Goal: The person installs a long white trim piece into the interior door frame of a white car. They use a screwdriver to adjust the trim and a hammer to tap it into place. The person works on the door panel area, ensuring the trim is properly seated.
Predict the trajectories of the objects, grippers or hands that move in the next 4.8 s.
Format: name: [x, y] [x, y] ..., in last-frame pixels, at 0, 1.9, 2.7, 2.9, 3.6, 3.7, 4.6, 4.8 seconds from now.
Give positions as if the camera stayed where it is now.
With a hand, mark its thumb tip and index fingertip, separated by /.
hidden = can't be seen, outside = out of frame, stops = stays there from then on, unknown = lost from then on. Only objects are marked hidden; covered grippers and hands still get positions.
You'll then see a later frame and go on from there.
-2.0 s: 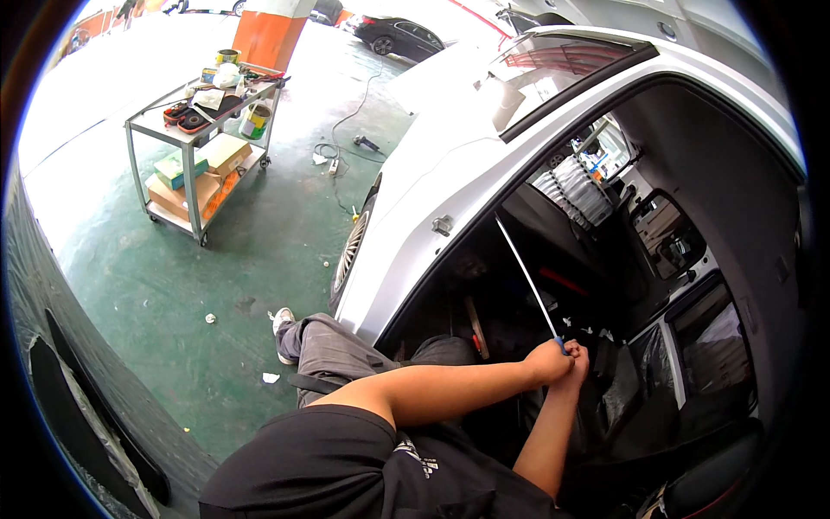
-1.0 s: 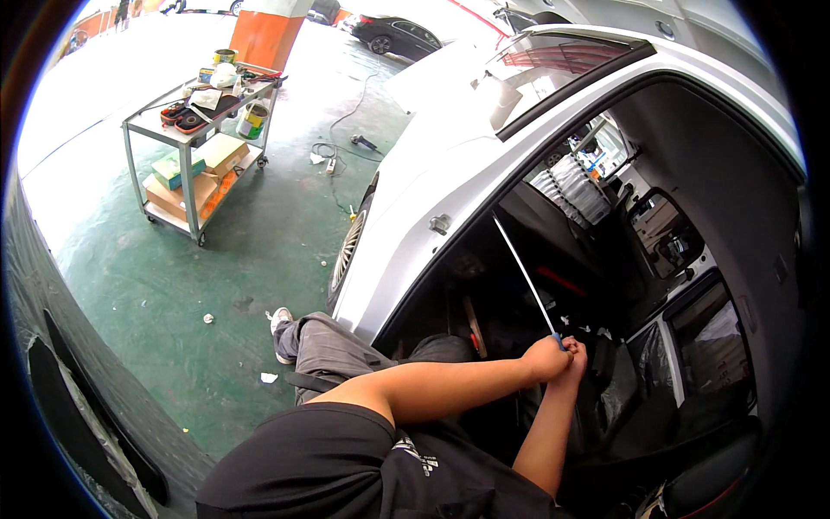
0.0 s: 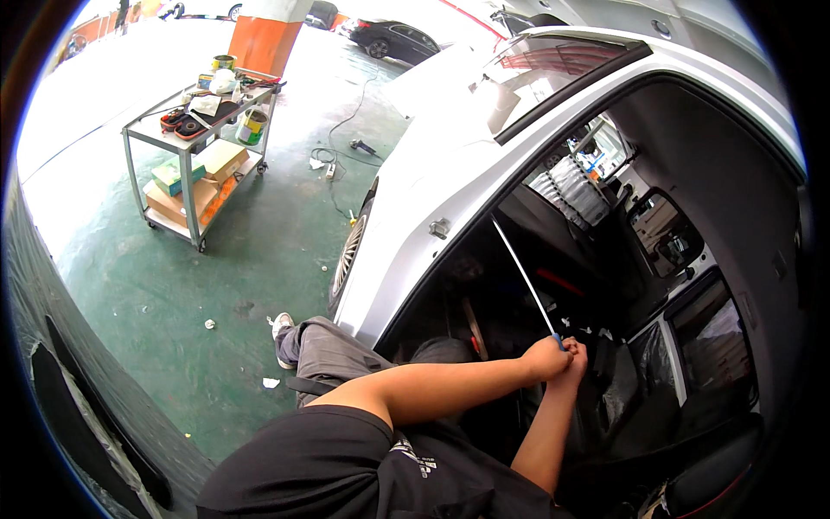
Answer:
left hand: [570, 357]/[562, 358] [562, 354]/[557, 356] [562, 359]/[553, 357] [559, 356]/[552, 355] [563, 363]/[558, 359] [566, 364]/[562, 360] [559, 368]/[553, 366] [555, 371]/[546, 368]
right hand: [575, 338]/[575, 346] [570, 339]/[569, 347] [566, 340]/[565, 348] [566, 339]/[565, 347] [569, 344]/[567, 352] [570, 343]/[569, 351] [568, 348]/[567, 355] [561, 351]/[560, 357]

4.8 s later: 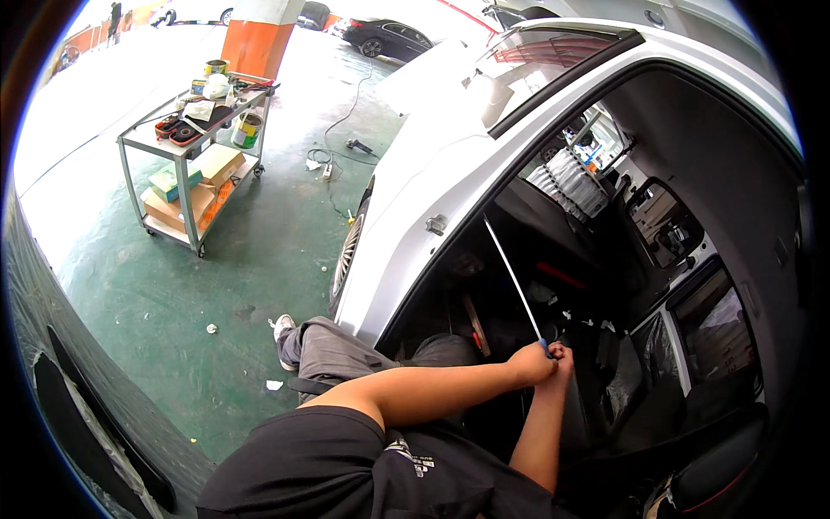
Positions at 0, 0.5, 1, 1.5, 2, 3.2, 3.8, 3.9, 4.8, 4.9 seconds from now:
long metal rod tool with blue handle: [517, 284] [513, 289] [514, 288] [513, 287] [531, 276] [531, 275] [532, 272] stops
left hand: [556, 363]/[547, 361] [542, 362]/[537, 358] [544, 364]/[539, 359] [547, 363]/[541, 356] [579, 353]/[574, 348] [576, 348]/[571, 348] [581, 347]/[576, 345] [580, 346]/[576, 345] [589, 343]/[582, 344] [589, 345]/[582, 345]
right hand: [561, 343]/[560, 349] [553, 343]/[551, 350] [555, 343]/[553, 351] [556, 342]/[555, 350] [581, 330]/[579, 340] [574, 330]/[574, 340] [583, 326]/[584, 337] [584, 326]/[584, 338] stops

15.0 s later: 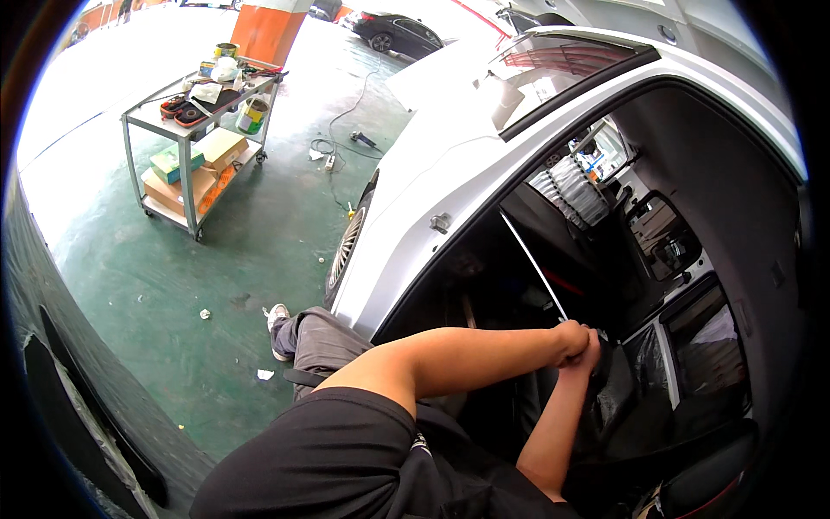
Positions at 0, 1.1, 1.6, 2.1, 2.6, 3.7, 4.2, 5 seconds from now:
long metal rod tool with blue handle: [534, 266] [544, 280] [537, 280] [534, 296] [517, 299] [523, 295] stops
left hand: [584, 348]/[580, 353] [589, 351]/[588, 363] [582, 352]/[584, 364] [568, 392]/[572, 385] [535, 400]/[533, 397] [553, 383]/[552, 386] [563, 380]/[560, 380] [564, 377]/[558, 381]
right hand: [588, 330]/[583, 330] [591, 340]/[588, 342] [585, 342]/[582, 346] [581, 363]/[577, 367] [555, 370]/[553, 363] [564, 355]/[563, 363] [569, 355]/[568, 364] [571, 354]/[570, 362]

